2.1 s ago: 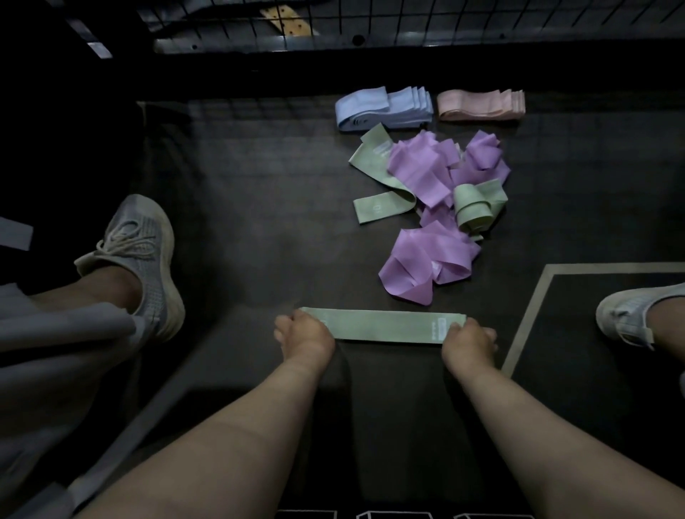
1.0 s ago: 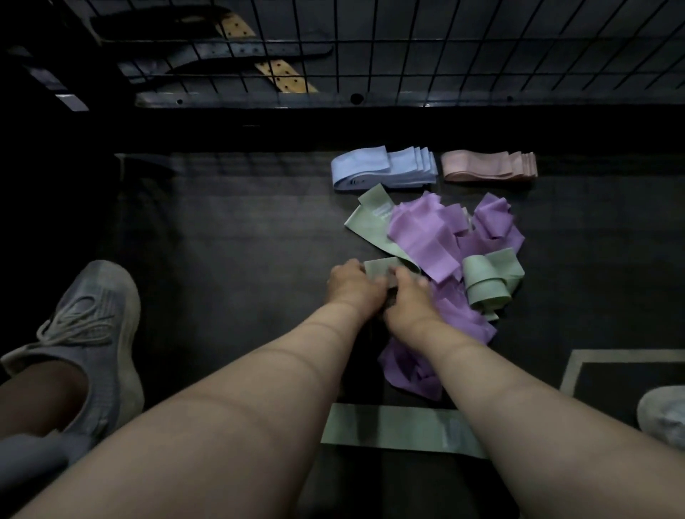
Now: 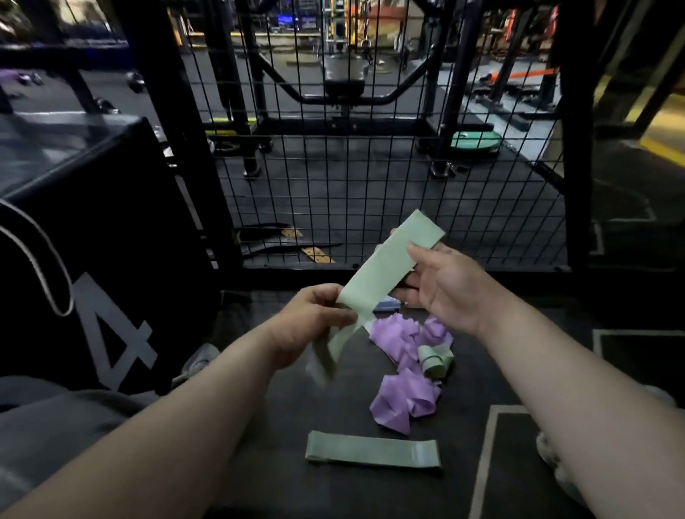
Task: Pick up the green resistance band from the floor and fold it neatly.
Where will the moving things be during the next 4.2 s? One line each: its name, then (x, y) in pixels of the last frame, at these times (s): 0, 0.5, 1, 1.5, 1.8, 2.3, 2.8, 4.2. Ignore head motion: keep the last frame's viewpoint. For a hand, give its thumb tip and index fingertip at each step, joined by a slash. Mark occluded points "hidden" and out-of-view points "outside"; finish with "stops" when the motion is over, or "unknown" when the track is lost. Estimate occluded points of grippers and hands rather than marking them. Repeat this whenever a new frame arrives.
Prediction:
green resistance band: (370, 282) (416, 271) (397, 327) (372, 327) (377, 318) (395, 362) (373, 414) (374, 449)
left hand: (355, 323)/(359, 311) (337, 354)/(324, 336) (350, 276)/(348, 274) (346, 280)/(363, 256) (376, 287)/(387, 300) (379, 408)/(379, 404) (311, 423)/(307, 417) (321, 445)/(332, 426)
right hand: (406, 249)/(387, 240) (501, 216)/(482, 203) (462, 271)/(501, 256) (390, 295)/(375, 283) (402, 284)/(381, 272) (426, 312)/(423, 308) (429, 409)/(430, 403) (425, 467)/(421, 441)

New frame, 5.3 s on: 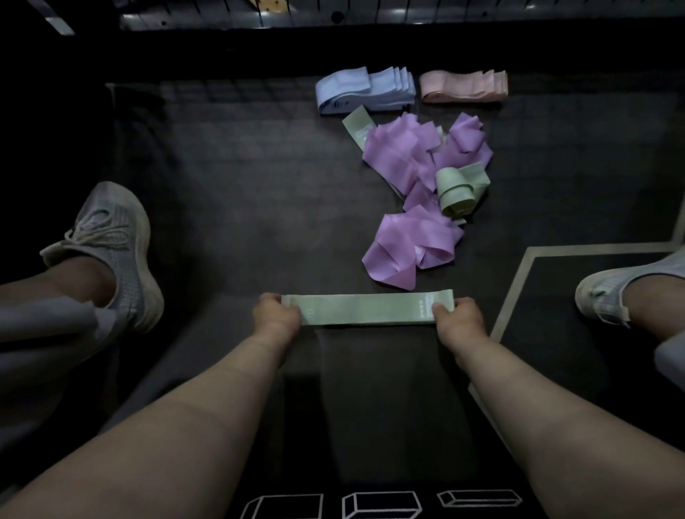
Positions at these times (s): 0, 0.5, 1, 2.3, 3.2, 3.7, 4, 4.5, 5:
green resistance band: (460, 188) (460, 188) (457, 186) (331, 309) hidden hidden hidden hidden (407, 300)
left hand: (295, 305)/(287, 300) (294, 309)/(277, 306) (389, 216)/(377, 203) unknown
right hand: (433, 302)/(448, 304) (453, 292)/(469, 289) (463, 208)/(472, 173) unknown

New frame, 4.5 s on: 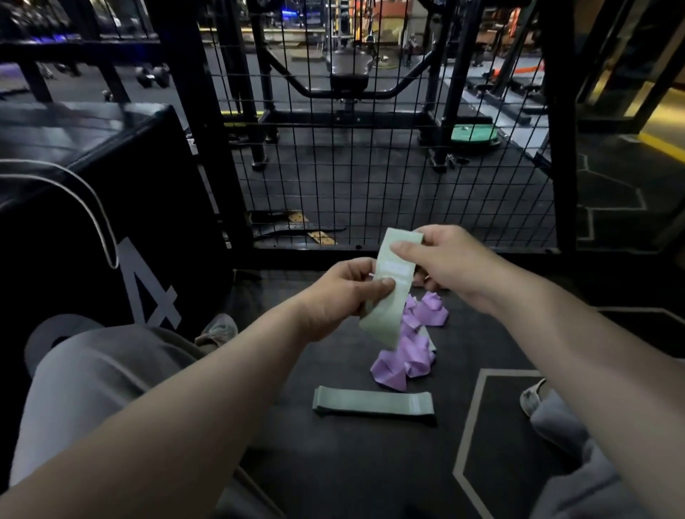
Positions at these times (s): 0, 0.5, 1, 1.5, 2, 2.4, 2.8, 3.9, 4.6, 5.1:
green resistance band: (390, 294) (386, 332) (373, 382) (376, 397) stops
green resistance band: (369, 295) (369, 295) (369, 295) (369, 295) (369, 295) (369, 295) (369, 295) (369, 295) (369, 295) (394, 356)
bunch of purple resistance bands: (401, 362) (401, 362) (401, 362) (401, 362) (401, 362) (401, 362) (401, 362) (401, 362) (366, 333) (360, 324)
left hand: (394, 285)/(393, 284) (343, 363)/(338, 359) (323, 380)/(320, 373) (324, 392)/(323, 387) (339, 414)/(339, 379) (335, 410)/(339, 389) (341, 412)/(343, 387) (348, 357)/(335, 350) (363, 322)/(360, 322) (363, 333)/(350, 322)
right hand: (391, 244)/(396, 254) (438, 305)/(435, 307) (431, 386)/(426, 380) (427, 399)/(429, 398) (414, 429)/(412, 387) (411, 420)/(409, 392) (407, 420)/(407, 391) (411, 353)/(433, 344) (423, 345)/(427, 345) (405, 350)/(406, 353)

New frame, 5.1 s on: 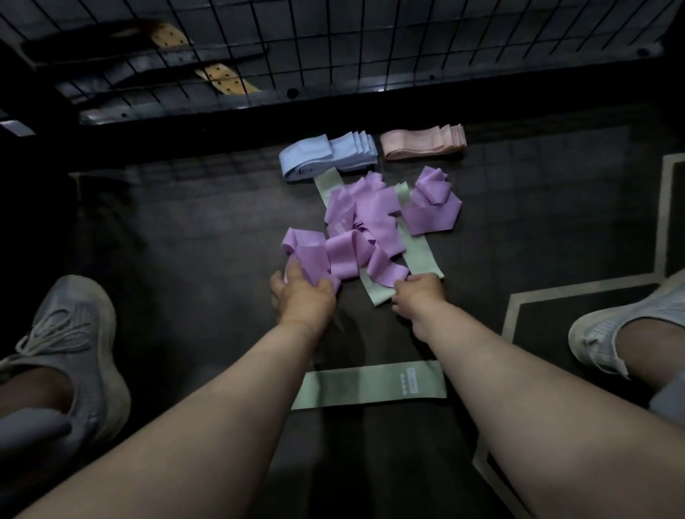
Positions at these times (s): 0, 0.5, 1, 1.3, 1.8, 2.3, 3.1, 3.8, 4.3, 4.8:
green resistance band: (376, 285) (375, 252) (383, 254) (308, 250) hidden hidden (381, 317) (393, 480) outside outside
left hand: (322, 281)/(298, 258) (341, 292)/(343, 262) (359, 284)/(338, 181) unknown
right hand: (394, 287)/(396, 287) (400, 224)/(400, 219) (392, 153)/(376, 147) unknown

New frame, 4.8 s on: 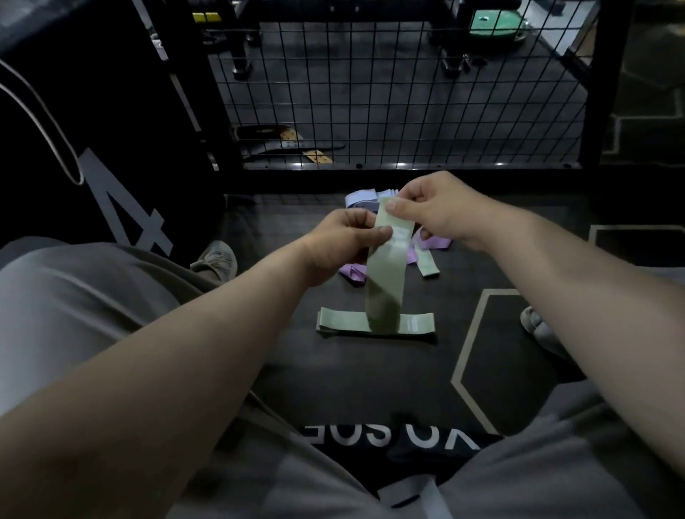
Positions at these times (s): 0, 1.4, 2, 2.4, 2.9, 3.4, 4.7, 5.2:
green resistance band: (387, 265) (381, 316) (376, 320) stops
green resistance band: (425, 258) (425, 258) (425, 258) (425, 258) (425, 258) (425, 258) (431, 195) (418, 184)
left hand: (388, 236)/(385, 237) (334, 315)/(331, 307) (337, 328)/(340, 307) (345, 323)/(323, 298) (325, 319)/(318, 321) (383, 268)/(378, 268) (409, 220)/(413, 217) (351, 219)/(348, 212)
right hand: (384, 202)/(389, 215) (427, 314)/(430, 315) (414, 337)/(408, 307) (406, 325)/(427, 303) (430, 327)/(435, 331) (423, 276)/(427, 275) (480, 126)/(473, 129) (527, 117)/(518, 114)

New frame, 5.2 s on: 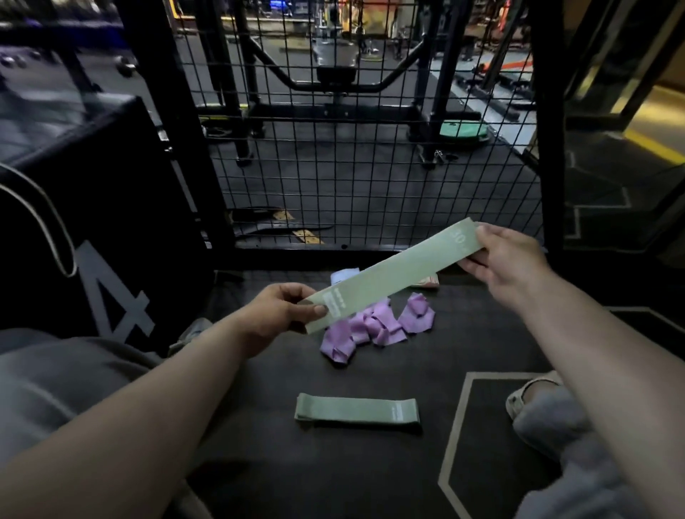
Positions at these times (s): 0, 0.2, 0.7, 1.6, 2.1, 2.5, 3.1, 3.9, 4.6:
green resistance band: (392, 275) (390, 269) (361, 354) (354, 339) (367, 361) (359, 397) (360, 408) stops
left hand: (324, 315)/(322, 307) (312, 300)/(309, 288) (353, 310)/(352, 302) (358, 364)/(352, 355) (309, 382)/(302, 380) (300, 389)/(306, 383) (304, 398)/(303, 394) (322, 411)/(330, 395) (305, 406)/(290, 406)
right hand: (477, 229)/(469, 226) (481, 239)/(475, 235) (418, 343)/(417, 344) (387, 285)/(382, 297) (434, 341)/(428, 342) (416, 397)/(417, 396) (412, 404)/(418, 401) (384, 419)/(382, 395) (405, 408)/(422, 417)

